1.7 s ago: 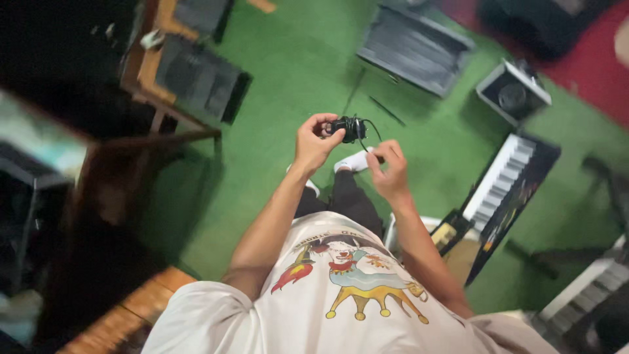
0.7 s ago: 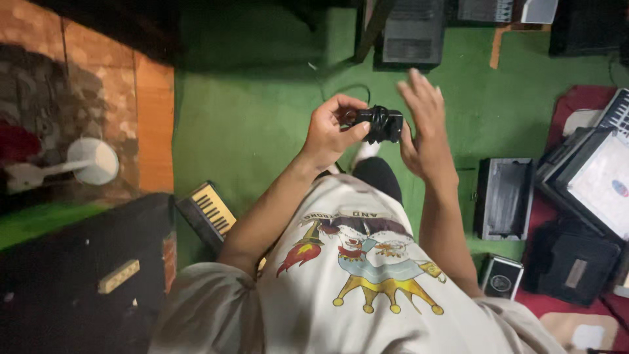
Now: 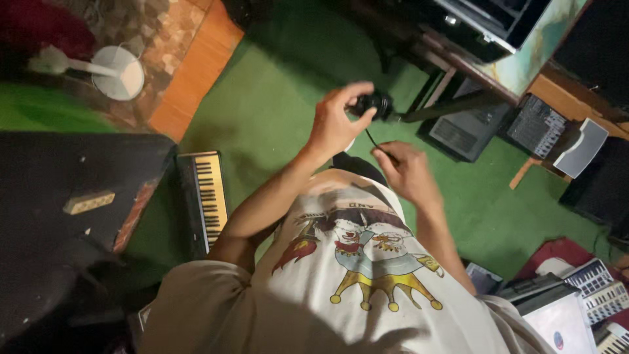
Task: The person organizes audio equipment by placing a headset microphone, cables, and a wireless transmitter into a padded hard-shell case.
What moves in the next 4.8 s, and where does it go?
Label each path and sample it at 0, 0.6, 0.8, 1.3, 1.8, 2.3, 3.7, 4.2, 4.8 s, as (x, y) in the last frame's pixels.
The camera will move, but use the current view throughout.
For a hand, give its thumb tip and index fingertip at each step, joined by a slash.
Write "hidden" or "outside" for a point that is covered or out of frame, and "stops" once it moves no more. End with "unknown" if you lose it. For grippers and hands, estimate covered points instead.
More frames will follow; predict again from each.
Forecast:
black power adapter with wrapped cable: (372, 105) (403, 3) outside outside outside outside outside outside outside
left hand: (371, 112)/(367, 88) (386, 18)/(379, 1) (378, 9)/outside outside outside outside outside outside outside
right hand: (379, 153)/(379, 152) (377, 70)/(369, 71) (372, 40)/(371, 44) outside outside outside outside outside outside

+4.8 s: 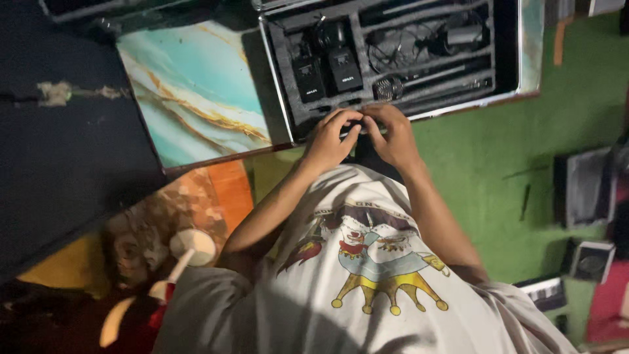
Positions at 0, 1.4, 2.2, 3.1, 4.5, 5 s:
thin black antenna rod: (524, 172) (524, 172) (524, 172) (524, 172) (501, 169) hidden
thin black antenna rod: (526, 202) hidden hidden hidden (449, 180) (451, 177)
left hand: (357, 128)/(358, 117) (534, 305)/(535, 299) outside (591, 228)/(591, 226) (511, 168)/(512, 163) unknown
right hand: (367, 120)/(365, 114) (524, 303)/(536, 302) outside (582, 228)/(583, 225) (495, 189)/(496, 195) (499, 185)/(499, 188)

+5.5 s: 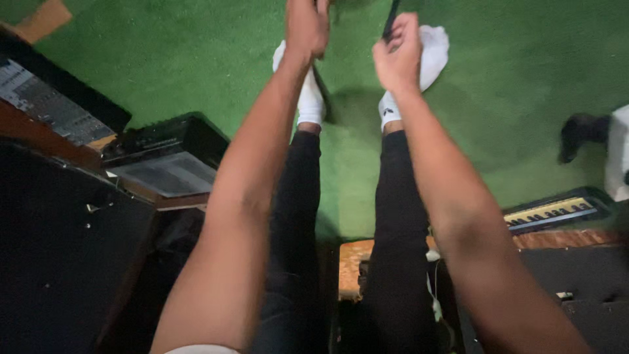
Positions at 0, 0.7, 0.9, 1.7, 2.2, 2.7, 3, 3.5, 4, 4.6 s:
thin black antenna rod: hidden (418, 145) outside hidden outside outside outside outside outside outside
thin black antenna rod: (392, 18) (411, 119) (478, 291) hidden outside outside outside outside outside outside
right hand: (381, 40)/(393, 24) (410, 189)/(417, 172) (443, 313)/(448, 287) outside outside outside outside outside outside outside

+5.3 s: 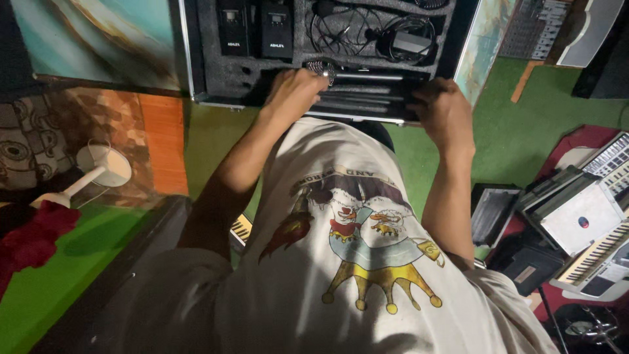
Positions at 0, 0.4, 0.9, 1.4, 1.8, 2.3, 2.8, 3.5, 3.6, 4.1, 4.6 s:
thin black antenna rod: (364, 99) (378, 98) (361, 101) (359, 100) (358, 100) (375, 102) (363, 103) hidden hidden hidden hidden
thin black antenna rod: (364, 94) (380, 92) (361, 97) (359, 96) (358, 96) (376, 97) (364, 98) hidden hidden hidden hidden
left hand: (317, 97)/(319, 88) (326, 105)/(329, 83) (309, 102)/(310, 93) (312, 93)/(312, 90) (311, 78)/(313, 76) (346, 119)/(344, 99) (339, 127)/(348, 102) (426, 216)/(441, 208) (444, 242)/(458, 236) (462, 311)/(472, 311) (499, 331)/(506, 332)
right hand: (414, 106)/(416, 94) (435, 106)/(441, 95) (408, 113)/(408, 102) (407, 100)/(405, 95) (403, 96)/(412, 80) (411, 98)/(414, 97) (378, 107)/(388, 110) (422, 218)/(431, 209) (437, 240)/(446, 234) (456, 309)/(462, 308) (492, 327)/(496, 326)

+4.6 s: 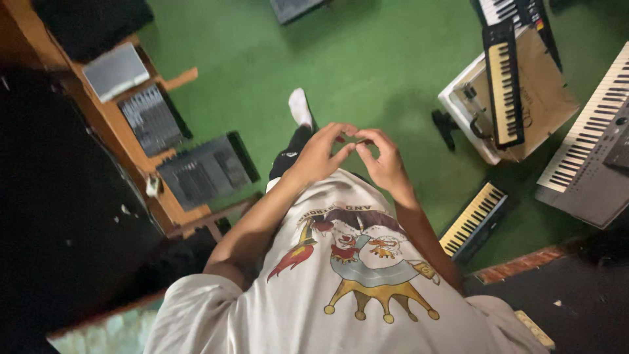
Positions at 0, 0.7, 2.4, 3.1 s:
left hand: (353, 148)/(353, 130) (366, 15)/outside unknown
right hand: (358, 147)/(357, 135) outside unknown

